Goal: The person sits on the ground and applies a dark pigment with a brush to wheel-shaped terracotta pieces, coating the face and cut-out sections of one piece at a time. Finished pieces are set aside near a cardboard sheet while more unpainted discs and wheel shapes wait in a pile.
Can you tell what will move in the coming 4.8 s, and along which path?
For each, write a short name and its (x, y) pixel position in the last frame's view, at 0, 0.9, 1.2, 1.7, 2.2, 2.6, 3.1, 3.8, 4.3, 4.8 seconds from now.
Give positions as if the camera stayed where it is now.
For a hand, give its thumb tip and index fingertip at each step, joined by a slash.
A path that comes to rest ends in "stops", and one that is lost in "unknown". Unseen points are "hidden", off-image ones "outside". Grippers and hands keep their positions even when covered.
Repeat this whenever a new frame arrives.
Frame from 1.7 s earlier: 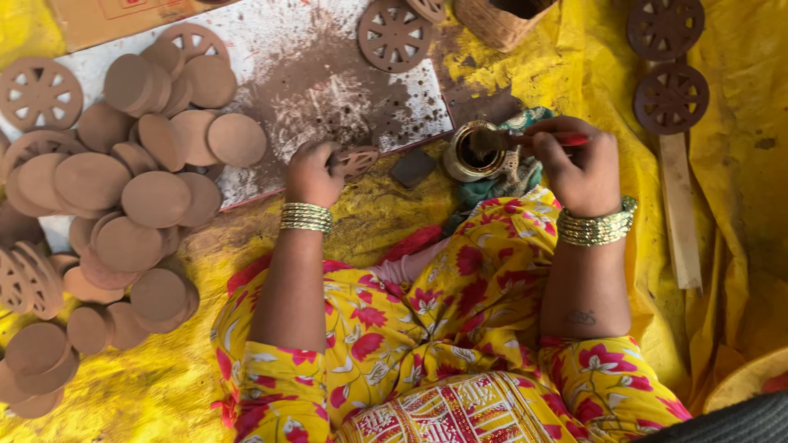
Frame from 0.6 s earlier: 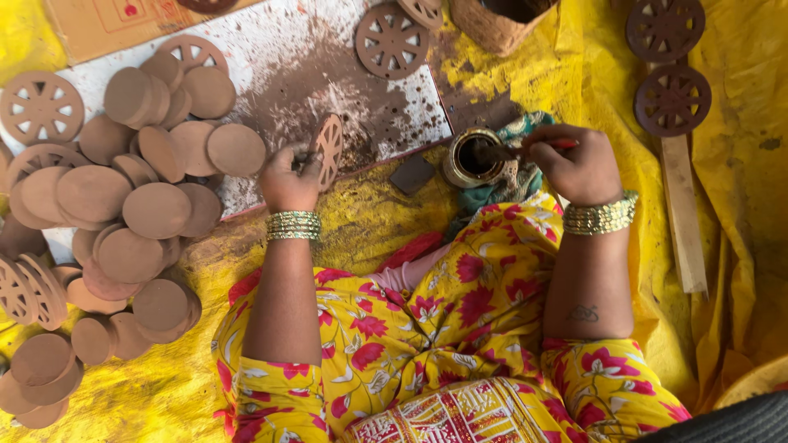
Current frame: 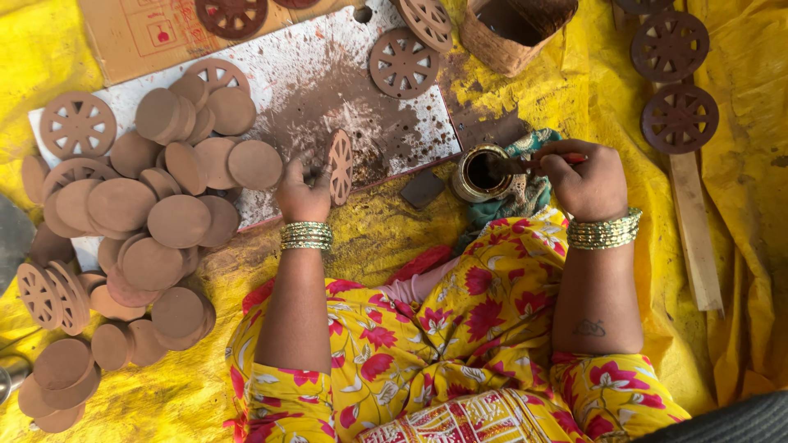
red-handled paintbrush: (532, 164) (506, 172) (515, 168) (525, 164) (532, 165) (535, 170) (543, 165) stops
left hand: (325, 173)/(312, 155) (332, 170)/(312, 146) (332, 170)/(312, 146) (333, 167)/(308, 143) (330, 168)/(304, 144) (326, 174)/(293, 148) (324, 173)/(287, 147) (325, 174)/(291, 152) (324, 175)/(289, 146) (328, 171)/(299, 147)
right hand: (550, 161)/(541, 155) (510, 171)/(506, 166) (516, 162)/(516, 159) (538, 157)/(531, 155) (548, 159)/(543, 155) (549, 164)/(541, 163) (557, 158)/(548, 159) (557, 154)/(548, 157) (552, 158)/(545, 158) (562, 153)/(550, 156)

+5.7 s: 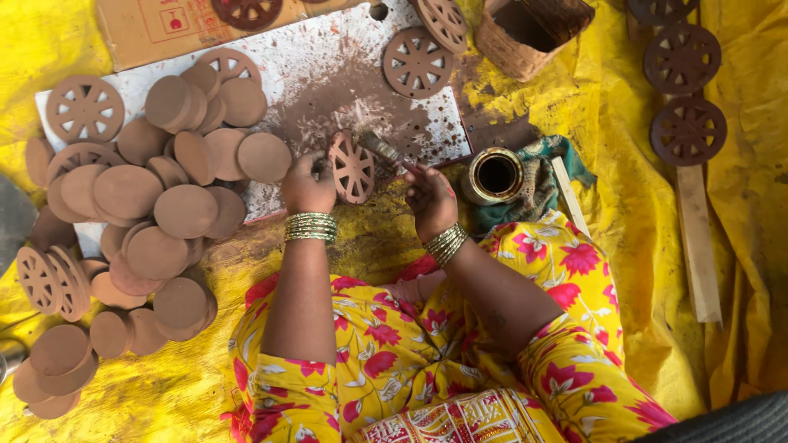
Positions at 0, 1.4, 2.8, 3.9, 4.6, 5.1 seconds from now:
red-handled paintbrush: (401, 161) (392, 170) (414, 174) (405, 203) (407, 207) (403, 211)
right hand: (432, 169)/(422, 165) (415, 176)/(404, 174) (426, 183)/(419, 179) (407, 211)/(404, 203) (412, 221)/(408, 213) (406, 226)/(404, 216)

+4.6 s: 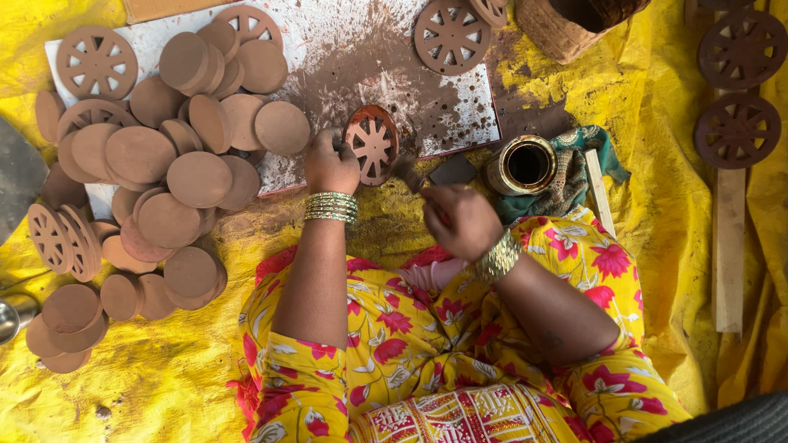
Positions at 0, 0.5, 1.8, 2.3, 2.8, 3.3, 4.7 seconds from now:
red-handled paintbrush: (425, 191) (421, 195) (401, 210) (409, 205) (408, 209) (432, 153) (431, 156)
right hand: (430, 206)/(426, 197) (423, 211)/(421, 200) (413, 234)/(408, 216) (417, 230)/(412, 213) (418, 221)/(411, 209) (438, 172)/(436, 152) (438, 182)/(437, 161)

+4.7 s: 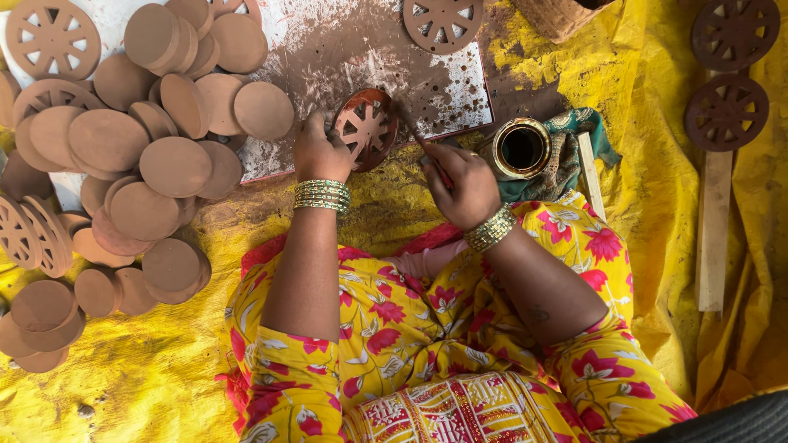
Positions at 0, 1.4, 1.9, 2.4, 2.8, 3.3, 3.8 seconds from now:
red-handled paintbrush: (421, 140) (409, 182) (399, 191) (410, 130) (413, 131) (409, 144) (417, 154)
left hand: (331, 130)/(326, 115) (332, 127)/(324, 120) (332, 128)/(326, 119) (346, 128)/(340, 117) (347, 127)/(342, 117) (354, 124)/(348, 110) (354, 132)/(356, 112)
right hand: (429, 167)/(428, 146) (416, 197)/(413, 183) (412, 202)/(403, 189) (423, 151)/(418, 134) (428, 152)/(423, 137) (429, 165)/(423, 148) (441, 172)/(432, 159)

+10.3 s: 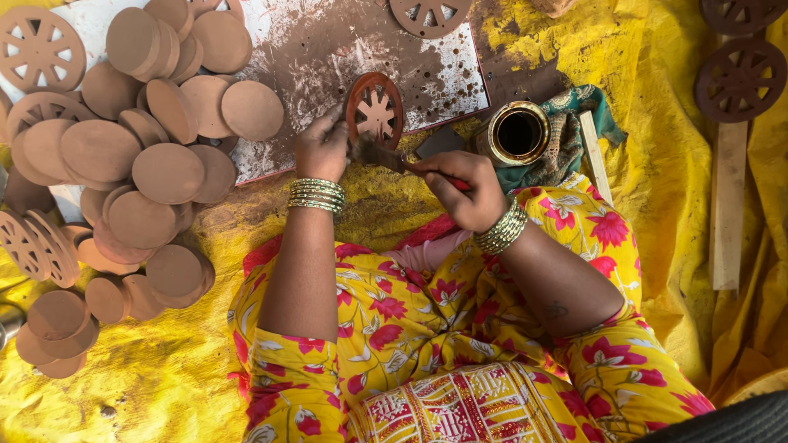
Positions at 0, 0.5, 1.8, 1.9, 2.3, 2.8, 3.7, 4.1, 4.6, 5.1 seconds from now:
terracotta wheel with cut-outs: (374, 117) (375, 115) (367, 118) (363, 119) (360, 122) (351, 116) (360, 113) stops
red-handled paintbrush: (412, 167) (411, 166) (564, 133) (556, 137) (526, 142) (551, 132) (517, 140) (522, 152) (552, 156) (549, 160)
left hand: (345, 125)/(343, 108) (343, 123)/(342, 105) (338, 126)/(331, 106) (334, 126)/(326, 109) (333, 131)/(325, 129) (329, 126)/(315, 111) (361, 128)/(333, 97) (349, 125)/(329, 87) (341, 127)/(316, 93) (338, 127)/(326, 95)
right hand: (433, 178)/(420, 168) (433, 180)/(423, 167) (576, 142)/(568, 129) (566, 148)/(558, 135) (530, 151)/(525, 143) (562, 135)/(552, 128) (511, 152)/(514, 134) (523, 169)/(522, 151) (563, 172)/(558, 154) (563, 178)/(556, 162)

